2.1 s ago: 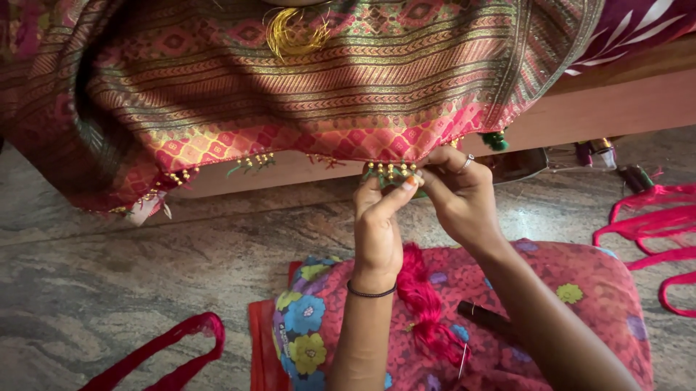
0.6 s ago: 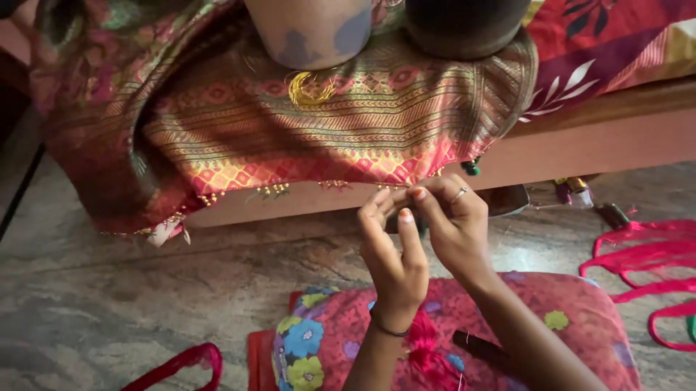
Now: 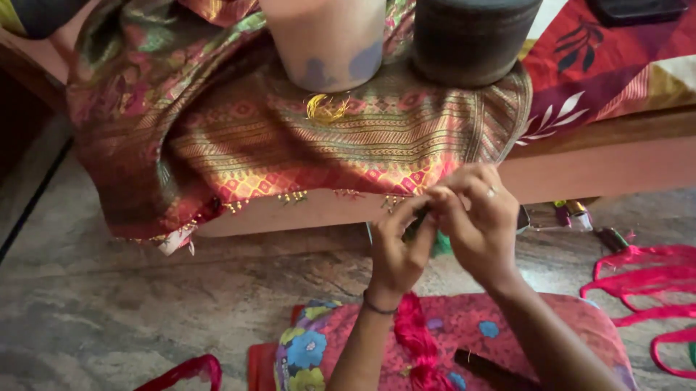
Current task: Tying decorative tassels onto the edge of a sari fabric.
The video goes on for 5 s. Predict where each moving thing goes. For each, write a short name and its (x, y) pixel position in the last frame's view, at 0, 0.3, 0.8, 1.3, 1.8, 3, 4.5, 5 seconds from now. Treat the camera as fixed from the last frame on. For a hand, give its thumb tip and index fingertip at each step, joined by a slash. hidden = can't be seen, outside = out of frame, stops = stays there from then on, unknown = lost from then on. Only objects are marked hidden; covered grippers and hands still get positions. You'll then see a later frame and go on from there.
green silk thread tassel: (426, 230) (421, 227) (414, 221) (410, 195) (406, 221) (410, 214) (423, 228) (414, 220)
left hand: (432, 213)/(434, 197) (425, 197)/(441, 187) (411, 206)/(427, 209) (406, 212)/(422, 210) (401, 219)/(392, 221) (401, 214)/(399, 205) (407, 212)/(409, 205) (408, 218)/(421, 220)
right hand: (438, 193)/(436, 191) (440, 178)/(437, 176) (428, 161)/(428, 152) (429, 116)/(429, 109) (442, 215)/(445, 211) (412, 227)/(397, 227) (450, 274)/(437, 274) (421, 222)/(409, 210)

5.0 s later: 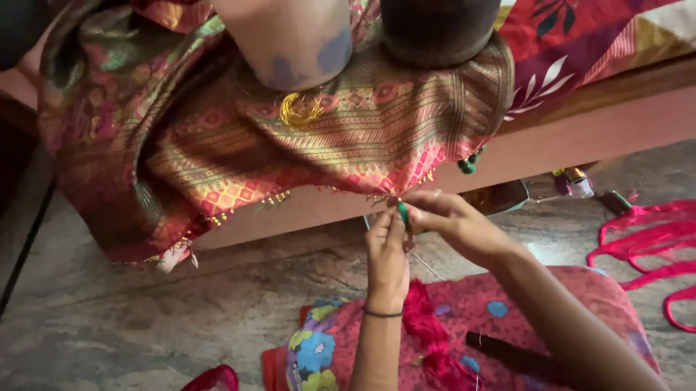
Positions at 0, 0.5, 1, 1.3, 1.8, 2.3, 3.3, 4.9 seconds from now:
dark brown comb: (517, 358) (517, 358) (517, 358) (501, 349) (450, 222) (478, 234) (475, 305) hidden
left hand: (398, 212)/(411, 212) (392, 211)/(391, 206) (397, 204)/(410, 200) (392, 205)/(406, 205) (390, 199)/(405, 204) (391, 197)/(406, 201) (397, 210)/(409, 211) (406, 209)/(408, 210)
right hand: (410, 216)/(397, 204) (407, 212)/(393, 216) (427, 233)/(417, 221) (502, 351)/(495, 339) (455, 218)/(439, 199) (462, 232)/(466, 237) (481, 295)/(478, 300) (356, 112)/(355, 105)

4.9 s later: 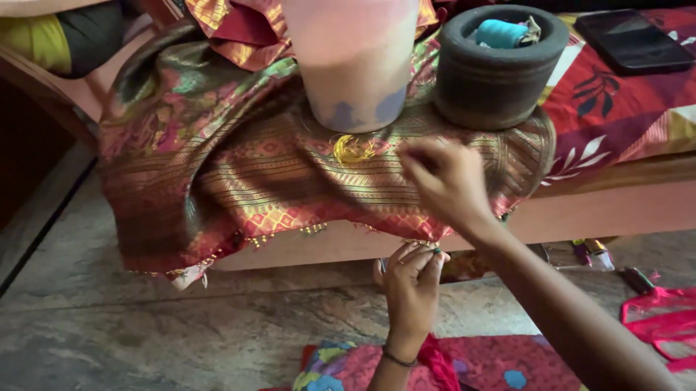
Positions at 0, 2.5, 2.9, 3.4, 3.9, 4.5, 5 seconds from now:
green silk thread tassel: (436, 252) (436, 251) (433, 267) (430, 262) (430, 259) (429, 255) (428, 273)
strand of gold thread: hidden hidden (442, 264) (447, 246) (444, 251) (442, 255) (447, 269)
left hand: (441, 256)/(443, 257) (438, 255)/(438, 253) (433, 261)/(443, 259) (435, 262)/(435, 258) (433, 265)/(430, 262) (429, 263)/(439, 264) (420, 268)/(428, 262)

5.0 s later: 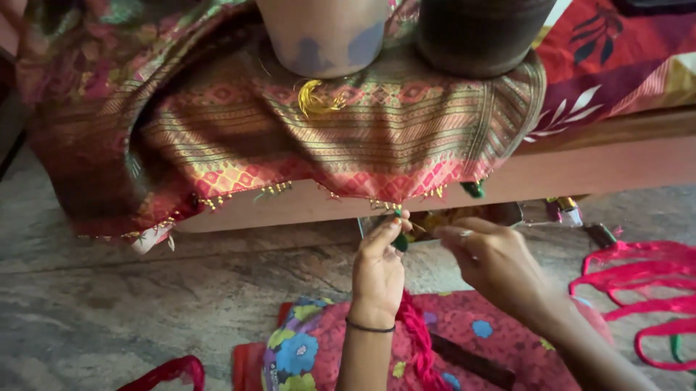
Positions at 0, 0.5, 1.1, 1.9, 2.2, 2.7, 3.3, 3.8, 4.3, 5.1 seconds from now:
green silk thread tassel: (399, 231) (396, 224) (404, 216) (398, 216) (399, 215) (402, 214) (403, 224) (401, 219) (405, 208) (410, 207)
strand of gold thread: (419, 227) (407, 226) (391, 208) (409, 214) (407, 216) (404, 218) (406, 213) (405, 214) (420, 207) (414, 209)
left hand: (391, 226)/(399, 219) (394, 223)/(407, 224) (409, 224)/(406, 219) (400, 225)/(402, 221) (402, 223)/(399, 218) (405, 224)/(408, 221) (394, 222)/(403, 218) (396, 221)/(404, 219) (413, 212)/(407, 211) (415, 219)/(413, 217)
right hand: (451, 243)/(441, 233) (419, 227)/(415, 218) (385, 201)/(388, 192) (437, 228)/(417, 218) (392, 211)/(394, 199) (415, 226)/(407, 210) (424, 228)/(422, 220) (421, 222)/(417, 215) (433, 219)/(425, 205) (423, 204)/(413, 206)

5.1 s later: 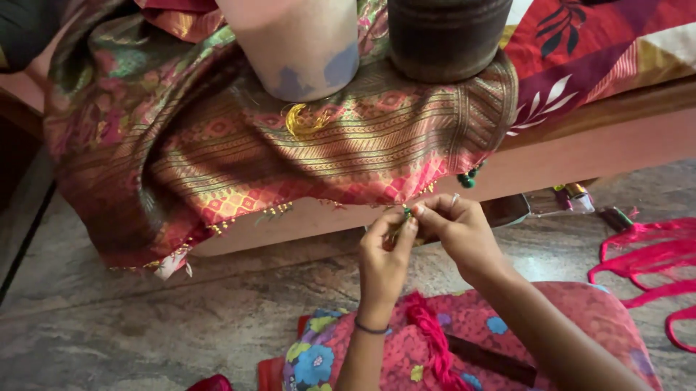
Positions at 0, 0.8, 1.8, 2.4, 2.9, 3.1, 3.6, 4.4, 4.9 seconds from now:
green silk thread tassel: (407, 214) (413, 231) (409, 234) (407, 232) (414, 234) (411, 235) hidden hidden (406, 223)
strand of gold thread: (411, 215) (413, 228) (410, 228) (409, 233) (411, 217) (406, 217) (419, 216) (409, 210) (403, 206)
left hand: (412, 225)/(411, 223) (403, 221)/(403, 219) (401, 223)/(404, 225) (395, 222)/(397, 227) (404, 221)/(401, 214) (401, 220)/(394, 218) (409, 217)/(404, 215) (413, 198)/(425, 214) (391, 206)/(404, 208)
right hand: (419, 210)/(411, 213) (424, 231)/(425, 229) (421, 229)/(421, 224) (421, 240)/(423, 237) (417, 216)/(416, 207) (415, 216)/(416, 205) (433, 217)/(427, 210) (436, 186)/(430, 188) (425, 203)/(427, 203)

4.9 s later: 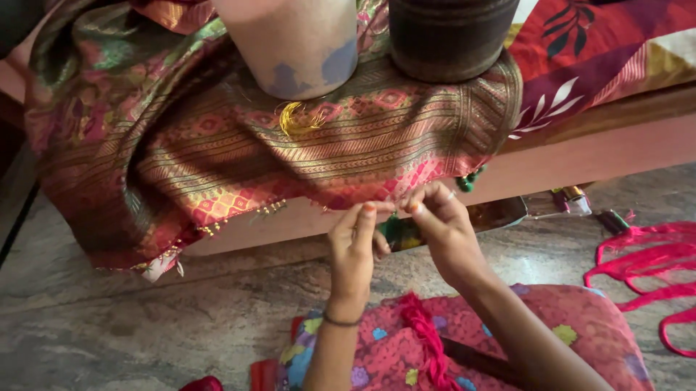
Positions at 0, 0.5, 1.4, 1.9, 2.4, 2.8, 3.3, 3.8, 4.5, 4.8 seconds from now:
green silk thread tassel: (394, 227) (401, 227) (404, 243) (397, 229) (393, 224) (400, 224) (398, 223) (403, 223) (397, 224) (395, 218)
black-handled scissors: hidden hidden hidden hidden hidden hidden hidden hidden (508, 339) (480, 316)
strand of gold thread: (391, 209) (392, 223) (392, 226) (396, 231) (392, 232) (398, 230) (395, 229) (388, 223) (382, 219) (382, 218)
left hand: (379, 209)/(392, 211) (389, 231)/(398, 237) (400, 229)/(407, 219) (403, 231)/(408, 228) (402, 230)/(405, 230) (406, 230)/(413, 232) (403, 227)/(403, 225) (397, 221)/(387, 213) (380, 221)/(383, 222) (378, 222)/(383, 223)
right hand: (414, 206)/(416, 206) (416, 217)/(406, 210) (418, 258)/(413, 248) (409, 224)/(404, 214) (413, 230)/(398, 216) (414, 220)/(407, 207) (416, 230)/(416, 220) outside outside/(537, 385) (516, 363)/(519, 378)

